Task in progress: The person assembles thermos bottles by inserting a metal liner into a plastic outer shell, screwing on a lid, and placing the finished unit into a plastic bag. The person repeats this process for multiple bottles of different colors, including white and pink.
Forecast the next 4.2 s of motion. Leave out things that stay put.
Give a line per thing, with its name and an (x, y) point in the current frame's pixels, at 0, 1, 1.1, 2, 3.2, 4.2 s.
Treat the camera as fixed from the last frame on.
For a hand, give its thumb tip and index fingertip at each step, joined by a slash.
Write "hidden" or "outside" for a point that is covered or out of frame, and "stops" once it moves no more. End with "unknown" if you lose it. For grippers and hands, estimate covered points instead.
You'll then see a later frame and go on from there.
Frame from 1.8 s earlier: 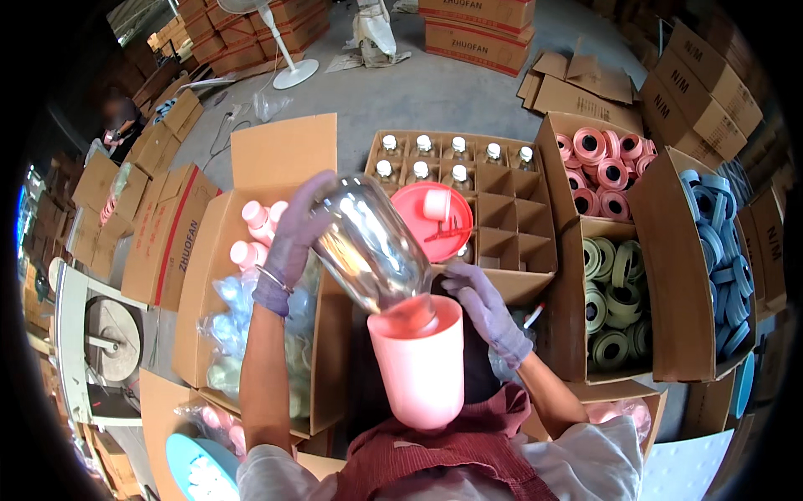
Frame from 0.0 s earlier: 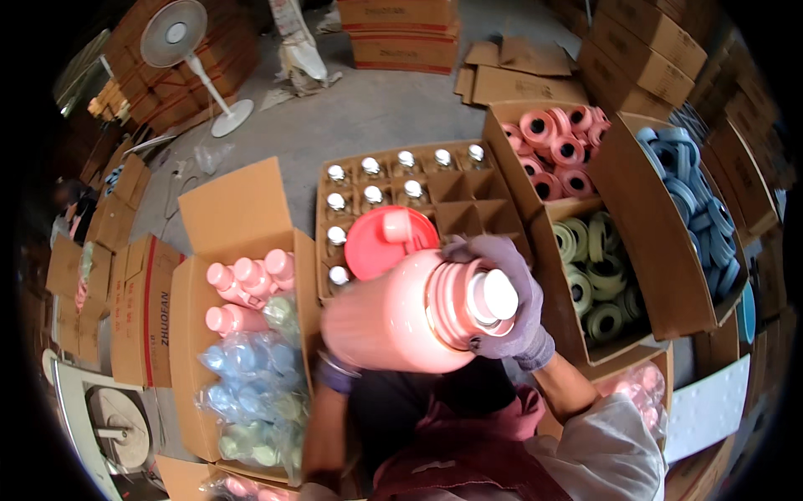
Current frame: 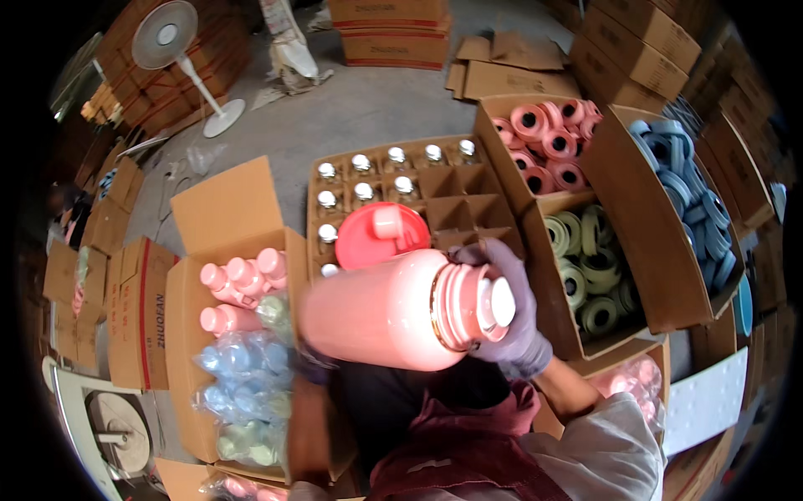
pink thermos shell: (383, 311) (390, 339) (391, 337) (420, 380) (407, 393) (407, 393)
silver thermos liner: (492, 302) hidden hidden (411, 344) (393, 357) (393, 357)
pink screw-on base with black center: hidden hidden hidden (498, 242) (383, 264) (381, 310)
pink screw-on base with black center: hidden hidden hidden (494, 206) (490, 223) (490, 223)
left hand: (367, 307)/(359, 299) (414, 344)/(408, 323) (415, 342)/(409, 322) (423, 326)/(410, 323) (382, 300)/(370, 250) (375, 343)/(371, 295)
right hand: (450, 344)/(479, 259) (557, 195)/(567, 184) (557, 195)/(565, 184) (505, 220)/(498, 204) (388, 287)/(379, 248) (416, 278)/(411, 299)

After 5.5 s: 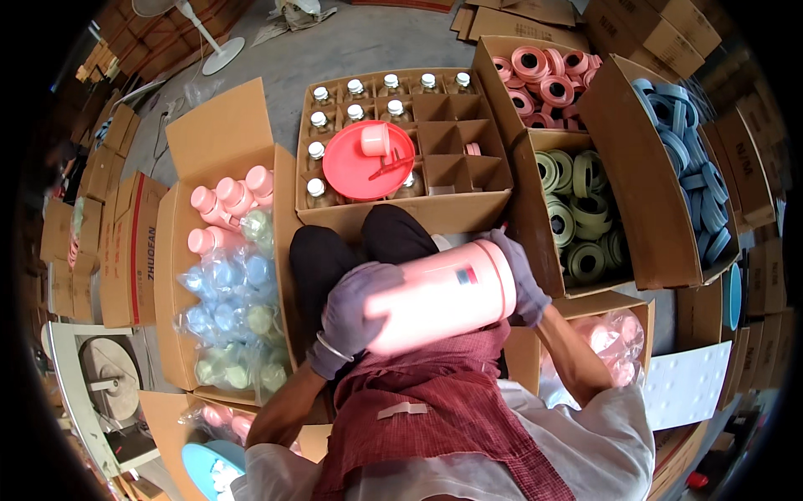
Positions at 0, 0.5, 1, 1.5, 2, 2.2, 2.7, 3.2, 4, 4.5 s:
pink thermos shell: (429, 301) (427, 294) (416, 292) (408, 301) (403, 275) (404, 276) (417, 289) (410, 337) (384, 292) (360, 307)
pink screw-on base with black center: (498, 278) (498, 290) (493, 279) (480, 284) (481, 261) (483, 265) (491, 264) (449, 287) (377, 223) (352, 255)
left hand: (394, 305)/(402, 289) (388, 289)/(394, 275) (390, 276)/(386, 266) (362, 287)/(368, 273) (378, 276)/(384, 257) (373, 277)/(378, 261) (358, 276)/(366, 259) (377, 304)/(387, 298) (326, 317)/(335, 312) (345, 258)/(357, 241)
right hand: (484, 241)/(470, 245) (490, 234)/(468, 239) (488, 248)/(479, 229) (468, 263)/(461, 229) (469, 242)/(455, 221) (469, 242)/(456, 222) (473, 252)/(461, 222) (491, 353)/(418, 264) (407, 205)/(386, 213) (366, 276)/(308, 227)

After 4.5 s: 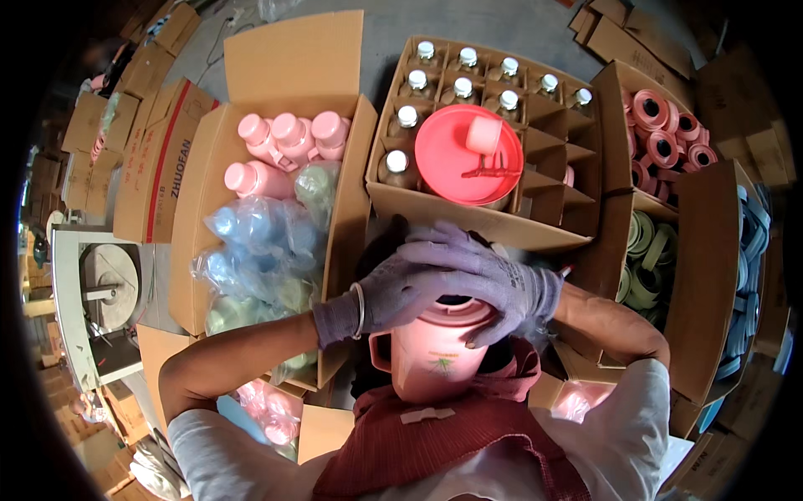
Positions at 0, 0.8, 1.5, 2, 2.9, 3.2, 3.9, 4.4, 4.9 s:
pink thermos shell: (437, 351) (441, 341) (454, 314) (432, 312) (452, 335) (430, 336) (448, 341) stops
pink screw-on base with black center: (454, 304) (448, 295) (475, 252) (444, 206) (431, 415) hidden hidden hidden hidden
pink cup lid: (483, 135) (483, 135) (495, 129) (592, 288) (491, 201) (433, 252) (479, 241) stops
clear plastic bag: hidden hidden hidden hidden hidden hidden (517, 291) (522, 227) (516, 271)
left hand: (437, 292)/(457, 278) (446, 284)/(461, 269) (413, 348)/(403, 298) (416, 304)/(411, 281) (406, 274)/(409, 231) (358, 274)/(380, 269) (498, 229)/(502, 222) (481, 172)/(488, 169) (382, 317)/(381, 296)
right hand: (468, 343)/(420, 267) (451, 335)/(421, 265) (497, 142)/(512, 122) (596, 311)/(610, 259) (524, 157)/(490, 171) (520, 210)/(506, 215) (531, 299)/(529, 294) (572, 281)/(565, 270) (497, 364)/(498, 354)

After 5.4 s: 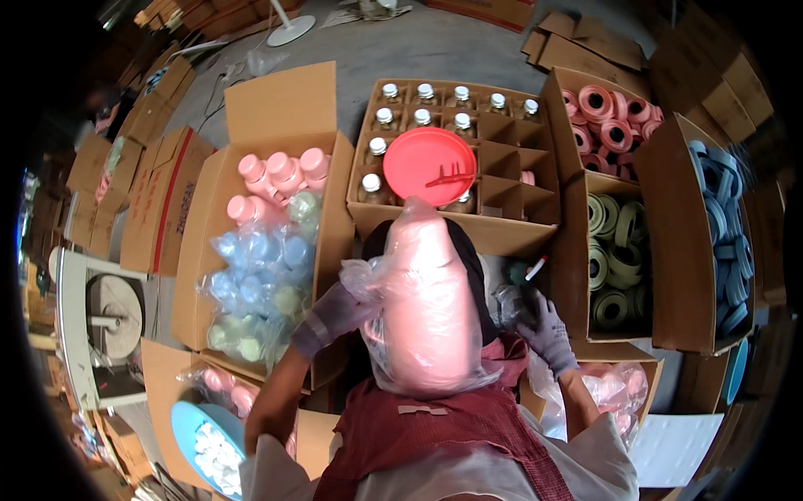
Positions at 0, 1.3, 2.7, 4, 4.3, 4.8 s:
pink thermos shell: (427, 319) (273, 207) stops
clear plastic bag: (420, 307) (269, 207) stops
pink thermos shell: (263, 212) (252, 202) (413, 206) (425, 281) (403, 293) (426, 307)
pink cup lid: (240, 208) hidden (476, 237) (431, 172) stops
silver thermos liner: (529, 111) (529, 111) (529, 111) (532, 108) (531, 117) (511, 117)
left hand: (372, 306)/(380, 287) (247, 210)/(248, 213) (385, 245)/(384, 218) (423, 229)/(441, 222) (379, 231)/(391, 234) (440, 184)/(418, 142)
right hand: (523, 330)/(533, 305) (453, 253)/(452, 252) (458, 265)/(457, 209) (522, 122)/(533, 107) (528, 122)/(540, 110) (571, 146)/(565, 142)

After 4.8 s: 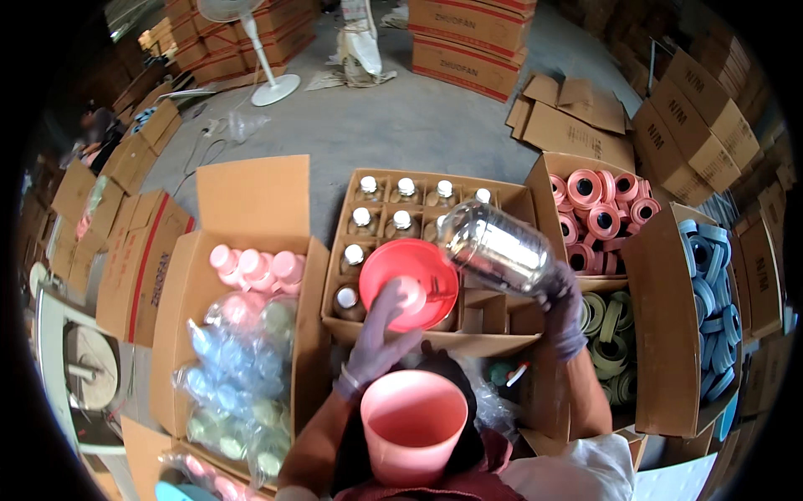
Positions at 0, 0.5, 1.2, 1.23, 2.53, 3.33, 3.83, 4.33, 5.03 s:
pink screw-on base with black center: (512, 283) (512, 283) (512, 283) (512, 283) (512, 283) (513, 272) (444, 339) (385, 351) (399, 398)
pink thermos shell: (413, 428) (413, 428) (357, 440) (358, 432) (381, 400) (407, 444) (405, 437) (405, 437) (400, 443)
silver thermos liner: (496, 248) (358, 386) (402, 453) (404, 446) hidden (411, 423) (404, 408) (404, 408) hidden
left hand: (415, 337)/(391, 283) (340, 380)/(328, 305) (348, 435)/(340, 409) (350, 429)/(342, 402) (386, 378)/(385, 359) (420, 406)/(403, 389) (428, 362)/(439, 329) (334, 353)/(362, 331) (382, 435)/(396, 396)
right hand: (558, 268)/(552, 261) (452, 402)/(446, 385) outside/(372, 473) outside/(376, 467) (422, 466)/(428, 442) (520, 282)/(524, 266) (463, 351)/(460, 337) (411, 376)/(418, 344) (424, 370)/(404, 365)

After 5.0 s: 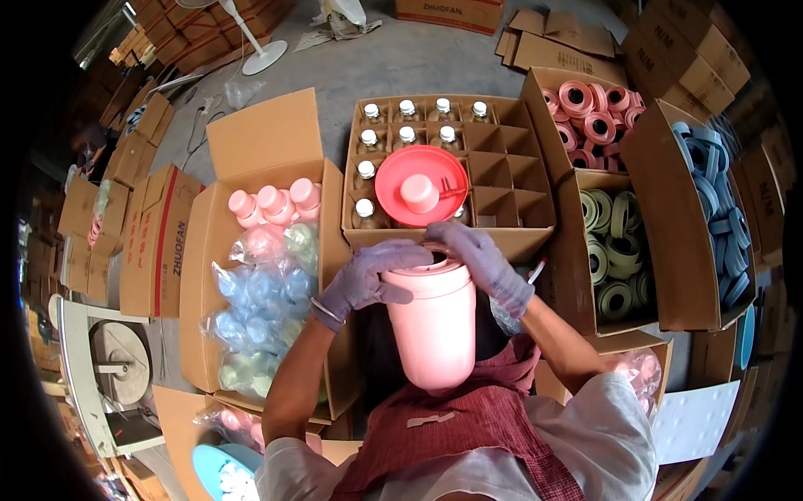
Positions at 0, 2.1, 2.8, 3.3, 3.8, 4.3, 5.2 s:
pink screw-on base with black center: (427, 266) (561, 355) (561, 383) (540, 409) (537, 359) (509, 336) (252, 138)
pink thermos shell: (433, 328) (508, 380) (480, 375) (458, 397) (461, 374) (443, 363) (305, 190)
left hand: (414, 300)/(424, 259) (530, 274)/(525, 282) (446, 354)/(455, 338) (444, 374)/(445, 361) (433, 358)/(437, 346) (386, 353)/(394, 346) (301, 234)/(309, 214)
right hand: (447, 232)/(428, 235) (561, 387)/(596, 356) (550, 436)/(584, 376) (536, 454)/(538, 405) (543, 389)/(535, 324) (509, 379)/(498, 308) (418, 208)/(407, 176)

